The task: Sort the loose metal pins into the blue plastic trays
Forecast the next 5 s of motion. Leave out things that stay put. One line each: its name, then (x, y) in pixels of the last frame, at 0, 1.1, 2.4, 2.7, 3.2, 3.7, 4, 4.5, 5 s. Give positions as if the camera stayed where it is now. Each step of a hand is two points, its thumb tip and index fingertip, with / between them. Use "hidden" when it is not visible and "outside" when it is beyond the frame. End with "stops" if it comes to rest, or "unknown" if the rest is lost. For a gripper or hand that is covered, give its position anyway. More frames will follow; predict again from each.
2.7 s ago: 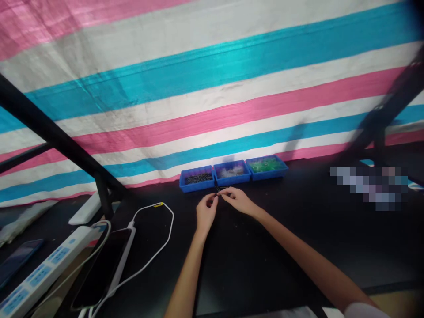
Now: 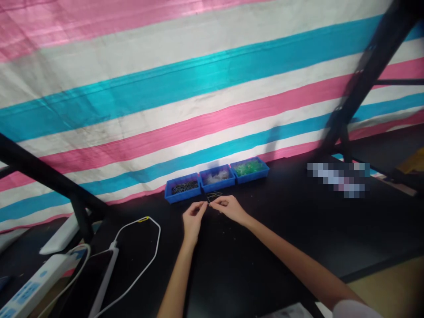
thin metal pin: hidden hidden hidden hidden hidden hidden (208, 198) (201, 200) (199, 197)
left hand: (207, 205)/(206, 203) (198, 203)/(200, 203) (194, 201)/(195, 199) (187, 202)/(187, 198) (195, 204)/(195, 199) (206, 206)/(206, 202) (207, 204)/(205, 200) (202, 204)/(200, 200) (198, 203)/(196, 199)
right hand: (212, 203)/(210, 206) (210, 201)/(211, 201) (205, 195)/(206, 197) (193, 193)/(191, 183) (215, 198)/(213, 196) (220, 196)/(221, 196) (213, 198)/(212, 199) (203, 202)/(202, 203) (202, 195)/(202, 197)

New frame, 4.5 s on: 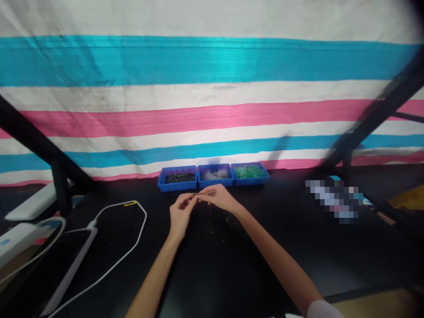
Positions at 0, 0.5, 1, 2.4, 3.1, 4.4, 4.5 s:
left hand: (197, 199)/(195, 195) (193, 198)/(191, 193) (180, 197)/(181, 192) (191, 197)/(187, 191) (198, 202)/(198, 197) (183, 197)/(183, 193) (182, 198)/(183, 194)
right hand: (199, 198)/(197, 198) (199, 190)/(198, 192) (194, 193)/(189, 189) (196, 186)/(194, 187) (217, 194)/(217, 195) (192, 184)/(190, 176) (193, 187)/(190, 180)

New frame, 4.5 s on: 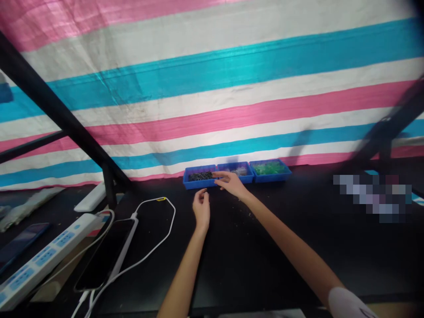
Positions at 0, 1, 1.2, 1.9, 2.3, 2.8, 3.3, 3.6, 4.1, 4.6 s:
left hand: (206, 193)/(206, 190) (220, 195)/(217, 191) (218, 192)/(217, 190) (218, 192)/(215, 186) (215, 192)/(213, 188) (231, 198)/(228, 193) (234, 200)/(233, 199) (232, 200)/(231, 201) (234, 203)/(233, 206) (212, 198)/(211, 195)
right hand: (216, 182)/(212, 176) (223, 192)/(222, 192) (220, 193)/(217, 194) (220, 182)/(218, 184) (230, 186)/(225, 182) (239, 195)/(238, 195) (233, 205)/(230, 208) (232, 205)/(229, 208) (235, 199)/(233, 203) (221, 188)/(219, 188)

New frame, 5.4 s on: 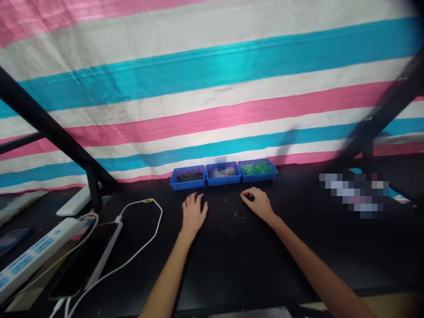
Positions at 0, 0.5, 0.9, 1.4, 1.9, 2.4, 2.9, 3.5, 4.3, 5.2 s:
blue plastic tray: (223, 173) (223, 173) (223, 173) (223, 173) (223, 173) (223, 173) (223, 173) (223, 171) (221, 201) (235, 207)
blue plastic tray: (258, 170) (258, 170) (258, 170) (264, 183) (281, 225) (263, 203) (277, 183) (262, 168) stops
bunch of small green plastic bags: (257, 168) (257, 168) (257, 168) (264, 180) (284, 230) (262, 214) (273, 219) stops
bunch of small clear plastic bags: (223, 171) (223, 171) (223, 171) (223, 171) (223, 171) (223, 171) (223, 171) (225, 170) (226, 198) (243, 207)
left hand: (205, 203)/(204, 195) (206, 203)/(205, 195) (206, 203)/(205, 195) (239, 214)/(240, 198) (284, 214)/(288, 199) (256, 207)/(246, 188) (246, 207)/(246, 194) (234, 188)/(234, 175) (236, 213)/(238, 210) (241, 227)/(244, 222)
right hand: (243, 196)/(242, 197) (243, 197)/(242, 197) (246, 195)/(245, 187) (261, 195)/(260, 189) (292, 221)/(285, 211) (273, 210)/(262, 193) (299, 196)/(281, 179) (275, 157)/(273, 154) (275, 177)/(268, 174) (250, 213)/(252, 195)

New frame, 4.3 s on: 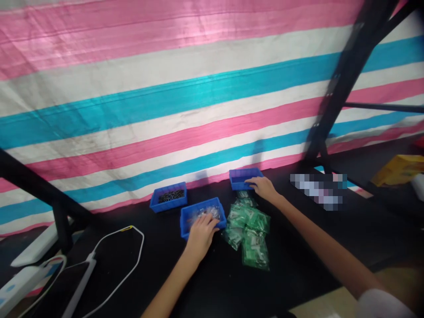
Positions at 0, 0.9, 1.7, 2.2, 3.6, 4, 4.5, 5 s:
blue plastic tray: (169, 197) (169, 197) (169, 197) (169, 197) (167, 209) (177, 218) (188, 222) (180, 218)
blue plastic tray: (203, 217) (214, 223) (218, 190) (212, 185) (198, 191) stops
bunch of small clear plastic bags: (205, 215) (215, 221) (202, 222) stops
heap of metal pins: (171, 195) (171, 195) (171, 195) (171, 195) (165, 207) (172, 219) (183, 241) (177, 241)
left hand: (216, 227)/(219, 224) (220, 242)/(224, 236) (203, 222)/(201, 208) (209, 214)/(212, 200) (185, 213)/(183, 213) (188, 231)/(189, 236) (180, 225)/(176, 214) unknown
right hand: (251, 185)/(245, 184) (226, 226)/(227, 207) (226, 200)/(231, 180) (222, 174)/(225, 168) (207, 236)/(201, 224) (195, 218)/(199, 210) (191, 246)/(189, 220) (194, 238)/(184, 220)

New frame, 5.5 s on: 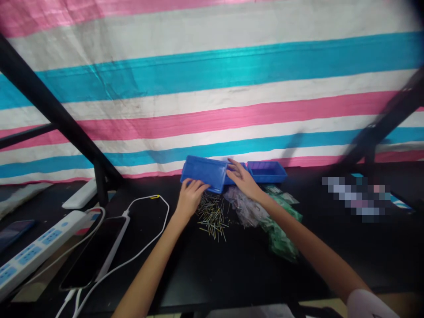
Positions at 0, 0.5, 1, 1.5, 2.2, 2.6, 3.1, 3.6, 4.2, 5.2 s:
blue plastic tray: (204, 174) (192, 175) stops
left hand: (202, 189)/(210, 186) (197, 181)/(201, 180) (202, 182)/(204, 175) (211, 212)/(201, 197) (210, 232)/(208, 224) (213, 223)/(213, 212) (223, 212)/(223, 211) (199, 177)/(194, 167) (217, 207)/(217, 201) (217, 202)/(219, 200)
right hand: (229, 172)/(229, 158) (263, 178)/(255, 177) (257, 178)/(252, 171) (261, 209)/(266, 192) (223, 238)/(221, 228) (225, 222)/(224, 223) (226, 206)/(223, 205) (225, 208)/(223, 201) (220, 205)/(221, 205) (221, 198)/(218, 197)

